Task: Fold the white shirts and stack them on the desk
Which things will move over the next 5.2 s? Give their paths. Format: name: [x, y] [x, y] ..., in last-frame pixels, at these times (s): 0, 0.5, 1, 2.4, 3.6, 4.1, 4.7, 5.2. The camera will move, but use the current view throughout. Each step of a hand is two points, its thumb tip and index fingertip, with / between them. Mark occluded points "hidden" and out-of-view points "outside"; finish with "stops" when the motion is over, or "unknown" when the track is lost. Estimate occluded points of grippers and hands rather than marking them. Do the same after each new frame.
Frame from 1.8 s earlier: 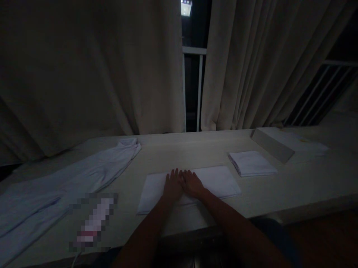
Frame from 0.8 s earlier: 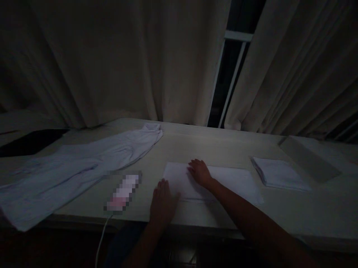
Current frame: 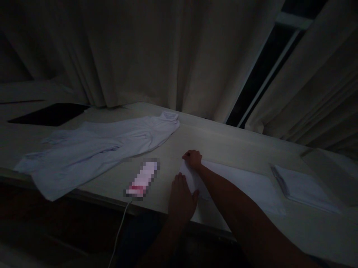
left hand: [197, 191]/[185, 176] [198, 191]/[186, 176] [214, 189]/[206, 170] [278, 190]/[275, 179] [236, 189]/[235, 175] [230, 175]/[230, 168] [229, 176]/[228, 166] [232, 191]/[227, 168]
right hand: [184, 155]/[186, 155] [227, 189]/[227, 180] [283, 206]/[287, 208] [290, 211]/[285, 207] [235, 177]/[233, 169] [230, 171]/[227, 165] [241, 209]/[237, 197] [285, 194]/[286, 194]

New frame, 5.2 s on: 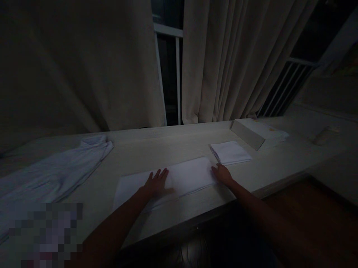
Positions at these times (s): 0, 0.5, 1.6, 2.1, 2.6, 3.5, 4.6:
folded white shirt: [169, 182] [172, 181] hidden hidden [145, 194] [152, 190] [159, 190]

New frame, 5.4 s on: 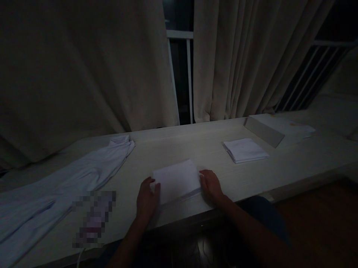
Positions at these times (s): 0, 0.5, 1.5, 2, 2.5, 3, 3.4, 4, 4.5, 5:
folded white shirt: [176, 182] [179, 178] [179, 178] [179, 178] [179, 178] [179, 178] [181, 178] [180, 182] [179, 186] [179, 142]
left hand: [159, 183]/[155, 178] [174, 182]/[169, 171] [175, 182]/[169, 171] [176, 183]/[168, 170] [175, 180]/[167, 169] [178, 184]/[170, 170] [178, 184]/[170, 170] [166, 177]/[162, 169] [164, 177]/[164, 175] [160, 152]/[162, 148]
right hand: [201, 177]/[198, 172] [180, 187]/[181, 174] [186, 156]/[190, 158] [189, 183]/[189, 169] [189, 166]/[189, 161] [188, 159]/[192, 162] [190, 160]/[192, 160] [192, 163]/[194, 156] [191, 166]/[194, 163] [198, 143]/[197, 138]

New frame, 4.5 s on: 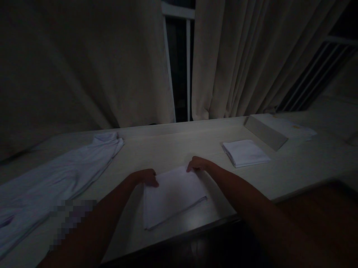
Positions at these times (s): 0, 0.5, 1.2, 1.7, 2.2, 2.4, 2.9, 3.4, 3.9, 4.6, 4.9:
folded white shirt: [173, 195] [174, 146] [180, 190] [181, 189] [181, 189] [181, 189] [179, 191] [179, 198] stops
left hand: [156, 185]/[156, 182] [151, 158]/[154, 153] [171, 194]/[170, 184] [180, 205]/[175, 188] [159, 214]/[156, 197] [163, 228]/[163, 212] [164, 231]/[167, 227] [182, 195]/[175, 184] [174, 190]/[153, 184] [175, 195]/[154, 186] [174, 195]/[154, 186]
right hand: [187, 172]/[191, 168] [197, 147]/[195, 141] [194, 185]/[193, 175] [190, 191]/[191, 176] [221, 190]/[220, 182] [212, 202]/[210, 188] [208, 193]/[207, 185] [204, 193]/[202, 183] [180, 187]/[184, 172] [204, 211]/[203, 193] [204, 205]/[204, 192]

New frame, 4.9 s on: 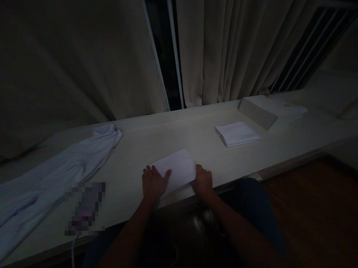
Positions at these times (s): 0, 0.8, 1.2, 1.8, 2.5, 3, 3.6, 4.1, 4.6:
folded white shirt: [175, 172] [173, 176] [174, 179] [176, 182] [177, 170] [164, 168] [181, 165] [185, 167] [185, 167]
left hand: [170, 172]/[152, 167] [174, 204]/[174, 184] [172, 200]/[176, 186] [166, 205]/[175, 191] [158, 171]/[164, 170] [177, 176]/[176, 172] [167, 162]/[166, 155] [178, 168]/[177, 157] [180, 168]/[175, 155]
right hand: [197, 179]/[197, 168] [201, 180]/[201, 167] [199, 178]/[194, 169] [196, 178]/[197, 166] [183, 142]/[186, 142] [186, 154]/[190, 158] [180, 159]/[180, 151] [174, 164]/[177, 154] [208, 150]/[209, 145]

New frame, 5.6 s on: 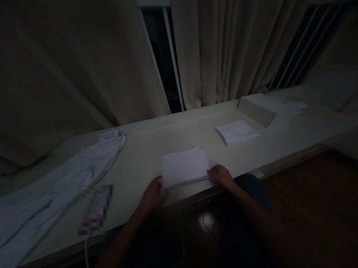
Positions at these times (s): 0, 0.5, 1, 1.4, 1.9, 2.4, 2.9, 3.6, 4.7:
folded white shirt: [185, 167] [185, 166] [184, 164] [184, 164] [184, 164] [184, 165] [187, 178] [201, 161] [189, 174]
left hand: [168, 189]/[162, 177] [166, 190]/[171, 179] [173, 175]/[173, 166] [183, 179]/[181, 164] [183, 170]/[175, 157] [166, 162]/[157, 162] [172, 185]/[171, 185] [178, 155]/[179, 146] [172, 186]/[169, 179]
right hand: [208, 172]/[211, 171] [212, 173]/[211, 163] [204, 162]/[202, 154] [195, 167]/[199, 156] [188, 161]/[193, 149] [199, 158]/[206, 150] [209, 177]/[214, 177] [207, 173]/[199, 172] [204, 169]/[202, 166]

